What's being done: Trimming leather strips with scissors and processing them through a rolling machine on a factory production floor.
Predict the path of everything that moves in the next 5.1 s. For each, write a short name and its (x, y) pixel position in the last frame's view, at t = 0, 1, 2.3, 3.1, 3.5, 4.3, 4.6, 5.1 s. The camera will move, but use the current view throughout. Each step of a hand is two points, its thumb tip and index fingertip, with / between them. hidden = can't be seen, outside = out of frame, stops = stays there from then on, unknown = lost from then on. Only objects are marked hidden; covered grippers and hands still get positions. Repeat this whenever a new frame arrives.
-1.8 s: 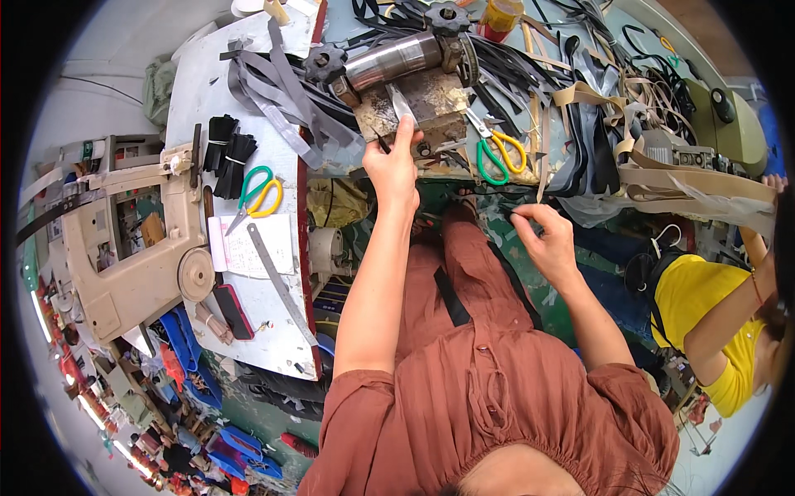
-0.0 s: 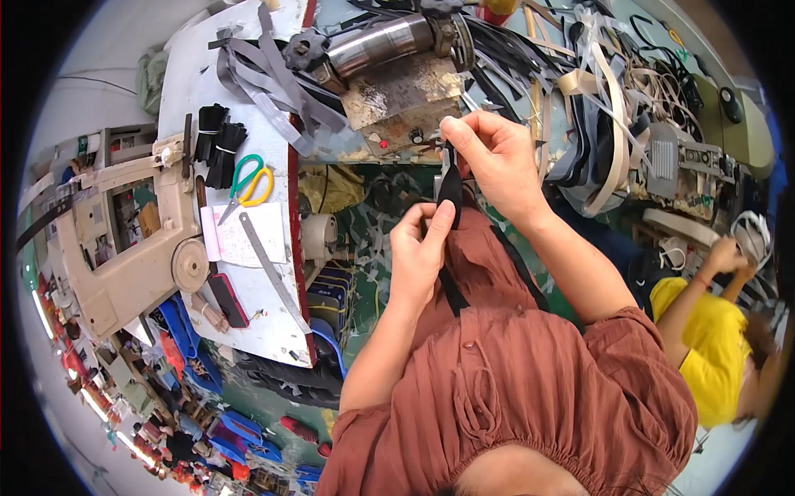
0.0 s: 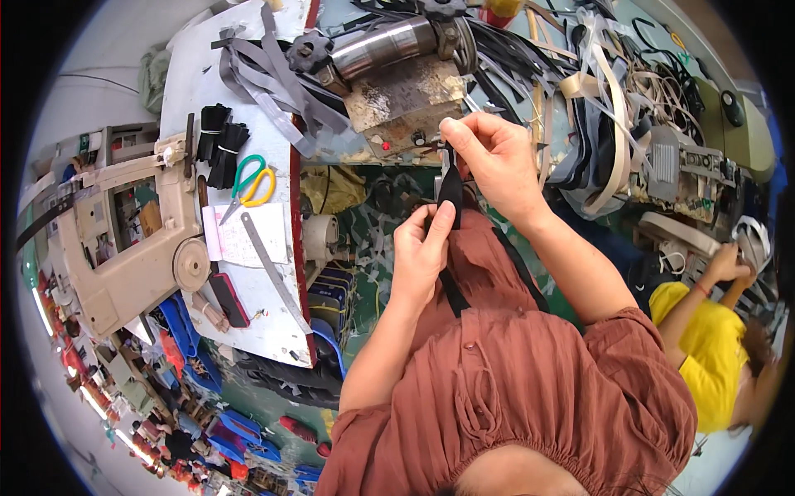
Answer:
black leather strip: (450, 188) (410, 111) hidden hidden hidden hidden hidden hidden
black leather strip: hidden hidden (460, 184) (441, 202) (445, 199) (442, 182) (416, 135) (410, 126)
left hand: (440, 203)/(447, 213) (430, 150)/(445, 155) (405, 149)/(409, 136) (429, 203)/(433, 188) (441, 210)/(441, 220) (435, 200)/(433, 206) (414, 146)/(436, 160) (429, 171)/(451, 184)
right hand: (449, 125)/(448, 141) (383, 6)/(403, 21) (472, 190)/(471, 174) (436, 171)/(440, 177) (449, 165)/(445, 172) (447, 126)/(443, 144) (450, 108)/(451, 98) outside

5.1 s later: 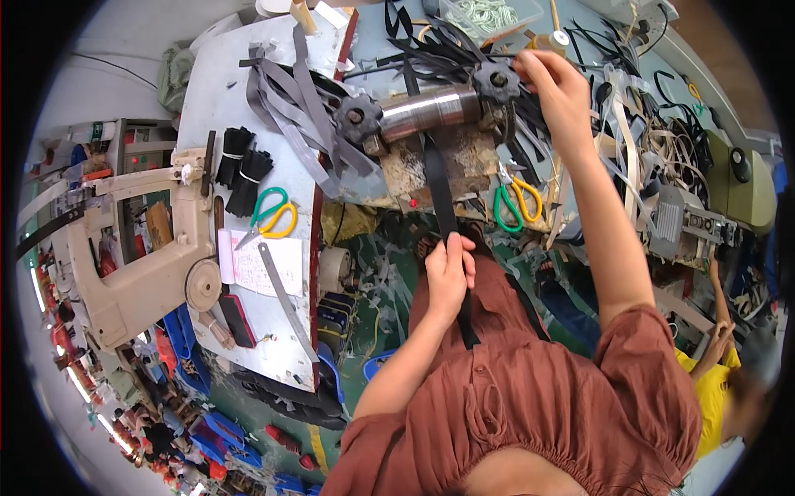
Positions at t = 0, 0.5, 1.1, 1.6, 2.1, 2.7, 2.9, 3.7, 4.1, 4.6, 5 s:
black leather strip: (439, 186) (408, 66) hidden hidden hidden hidden hidden hidden hidden hidden hidden
bundle of black and gray leather strips: (462, 52) (462, 52) (509, 91) (506, 100) (500, 93) (587, 200) (585, 196) (589, 197) (560, 218) (523, 240) (490, 258)
small bunch of black leather strips: hidden hidden hidden hidden hidden (525, 88) (525, 88) (525, 88) (525, 88) (525, 88) (519, 123)
narrow black leather strip: hidden hidden hidden hidden hidden hidden hidden hidden (653, 132) (579, 99) (579, 99)
left hand: (453, 234)/(471, 247) (433, 184)/(457, 196) (426, 218)/(436, 221) (427, 248)/(433, 252) (485, 234)/(488, 237) (549, 164)/(601, 203) (598, 176)/(600, 185) (596, 220)/(584, 207) (562, 197)/(565, 202) (510, 233)/(524, 213) (492, 246)/(499, 234)
right hand: (521, 62)/(513, 65) (395, 45)/(396, 63) (484, 114)/(502, 77) (496, 104)/(502, 95) (492, 106)/(495, 96) (586, 254)/(585, 248) (582, 261)/(583, 254) (595, 108)/(561, 127) (667, 99)/(651, 76) (517, 135)/(533, 122) (498, 140)/(506, 128)

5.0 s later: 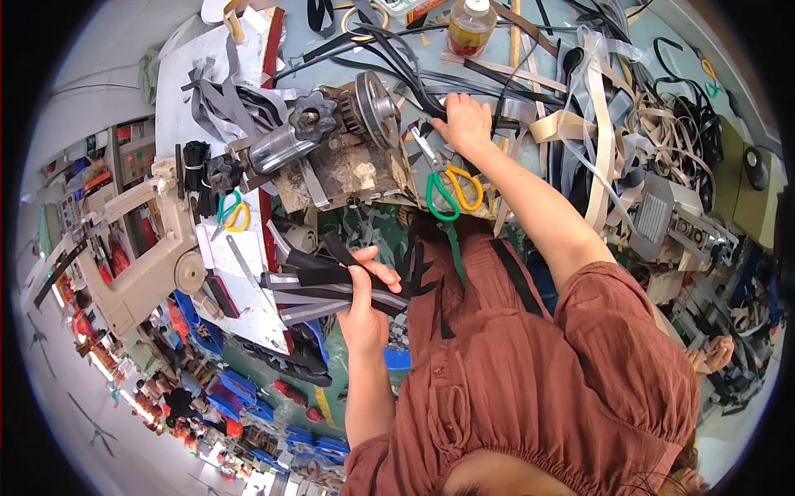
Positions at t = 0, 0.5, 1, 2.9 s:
bundle of black and gray leather strips: (345, 281) (350, 269) (439, 229) (307, 417)
small bunch of black leather strips: (437, 109) (466, 68) (484, 403) (289, 441)
left hand: (352, 269)/(371, 251) (367, 250)/(385, 239) (440, 206)/(474, 208) (289, 409)/(287, 400)
right hand: (440, 120)/(450, 106) (457, 80)/(459, 73) (461, 300)/(440, 327) outside

